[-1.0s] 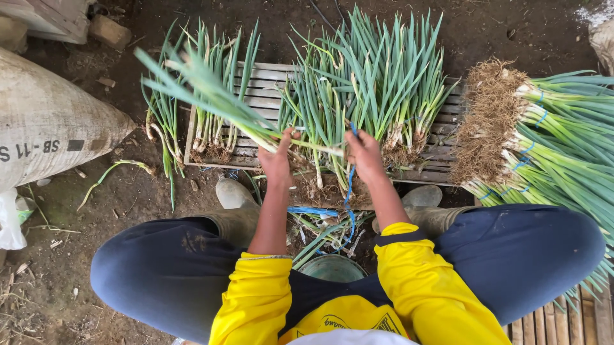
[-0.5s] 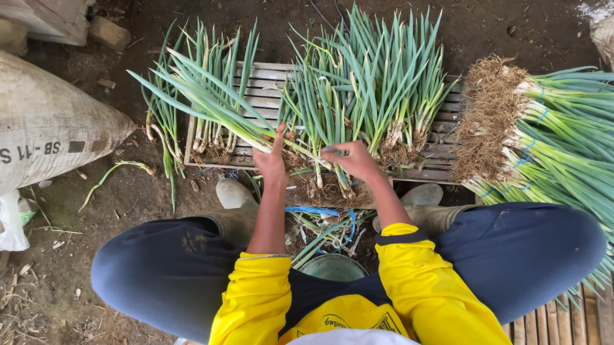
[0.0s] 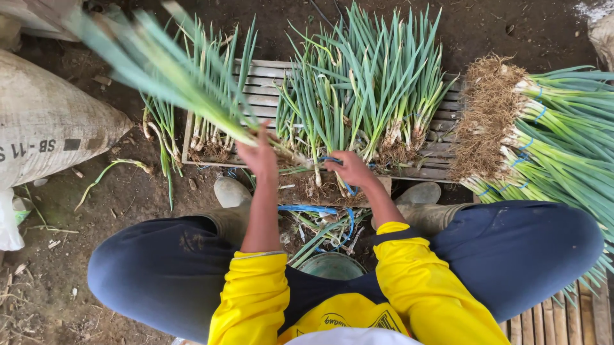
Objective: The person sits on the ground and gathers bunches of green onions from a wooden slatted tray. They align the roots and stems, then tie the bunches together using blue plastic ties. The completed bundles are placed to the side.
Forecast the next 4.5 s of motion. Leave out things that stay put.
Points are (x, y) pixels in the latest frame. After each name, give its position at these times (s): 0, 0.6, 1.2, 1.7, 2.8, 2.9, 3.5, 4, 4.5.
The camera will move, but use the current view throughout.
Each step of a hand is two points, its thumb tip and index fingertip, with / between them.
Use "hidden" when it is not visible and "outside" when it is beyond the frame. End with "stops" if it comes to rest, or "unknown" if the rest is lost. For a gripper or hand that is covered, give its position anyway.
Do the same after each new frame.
bunch of green onions: (200, 98) (260, 94) (288, 110) (297, 133) (294, 139) (293, 138) (245, 116) (264, 118) (295, 127)
small blue-handled knife with blue cord: (331, 159) (340, 147) (346, 148) (325, 168) (318, 178) (324, 174) (348, 147) (368, 119) (315, 162)
small clump of green onions: hidden hidden hidden hidden hidden (311, 136) (329, 130) (357, 84) hidden
left hand: (263, 128)/(254, 126) (299, 137)/(291, 125) (321, 161)/(293, 138) (305, 172)/(298, 170) (308, 170)/(294, 173) (305, 170)/(293, 173) (274, 152)/(274, 152) (287, 154)/(291, 157) (296, 158)/(301, 169)
right hand: (326, 165)/(326, 169) (329, 149)/(330, 148) (338, 156)/(338, 155) (318, 170)/(320, 168) (313, 185)/(317, 184) (319, 184)/(321, 184) (340, 154)/(338, 154) (354, 127)/(353, 122) (304, 171)/(308, 170)

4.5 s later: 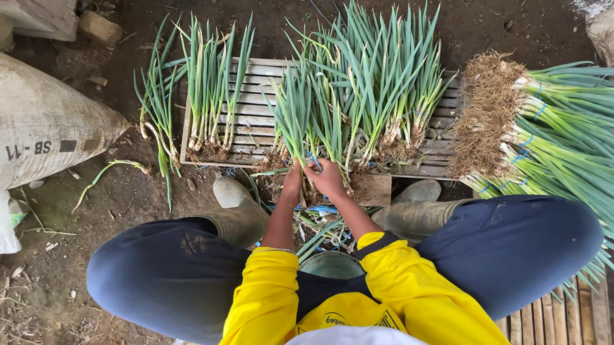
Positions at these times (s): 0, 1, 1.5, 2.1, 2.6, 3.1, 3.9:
bunch of green onions: (294, 127) (284, 133) (279, 134) (283, 135) (286, 132) (290, 132) (316, 116)
small blue-handled knife with blue cord: (315, 162) (313, 162) (312, 162) (330, 159) (345, 157) (317, 178) hidden
left hand: (296, 158)/(300, 168) (304, 162)/(284, 164) (294, 162)/(281, 168) (309, 169)/(287, 170) (305, 166)/(287, 167) (312, 163)/(296, 166) (333, 187)/(319, 164)
right hand: (304, 170)/(308, 169) (317, 176)/(326, 172) (301, 177)/(309, 164) (342, 178)/(353, 178) (336, 170)/(340, 159) (311, 187)/(311, 176) (314, 155)/(324, 145)

